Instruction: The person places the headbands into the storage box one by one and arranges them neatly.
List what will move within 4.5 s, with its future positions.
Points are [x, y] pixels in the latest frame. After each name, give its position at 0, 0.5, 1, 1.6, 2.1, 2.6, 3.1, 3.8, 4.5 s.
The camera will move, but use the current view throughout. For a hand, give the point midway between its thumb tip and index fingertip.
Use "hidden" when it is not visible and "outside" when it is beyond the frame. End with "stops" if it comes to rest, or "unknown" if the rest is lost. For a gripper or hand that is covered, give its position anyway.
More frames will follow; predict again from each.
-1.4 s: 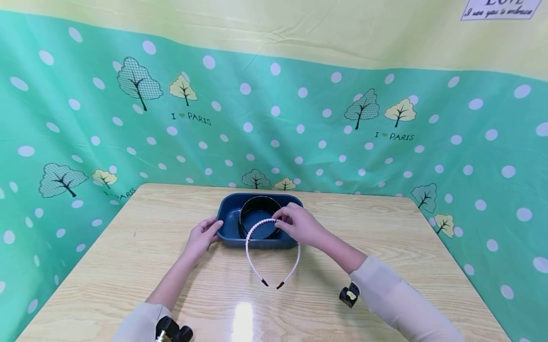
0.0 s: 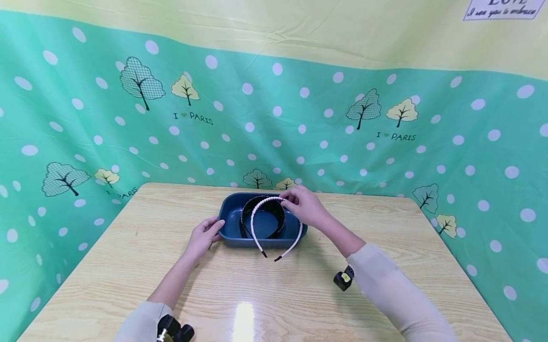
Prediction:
white beaded headband: [272, 199] [271, 193] [272, 188] [274, 182] [272, 182] [269, 185] [265, 188] [263, 191] [261, 195]
right hand: [277, 202] [277, 196] [278, 191] [280, 185] [278, 186] [273, 188] [268, 190] [266, 192] [264, 196]

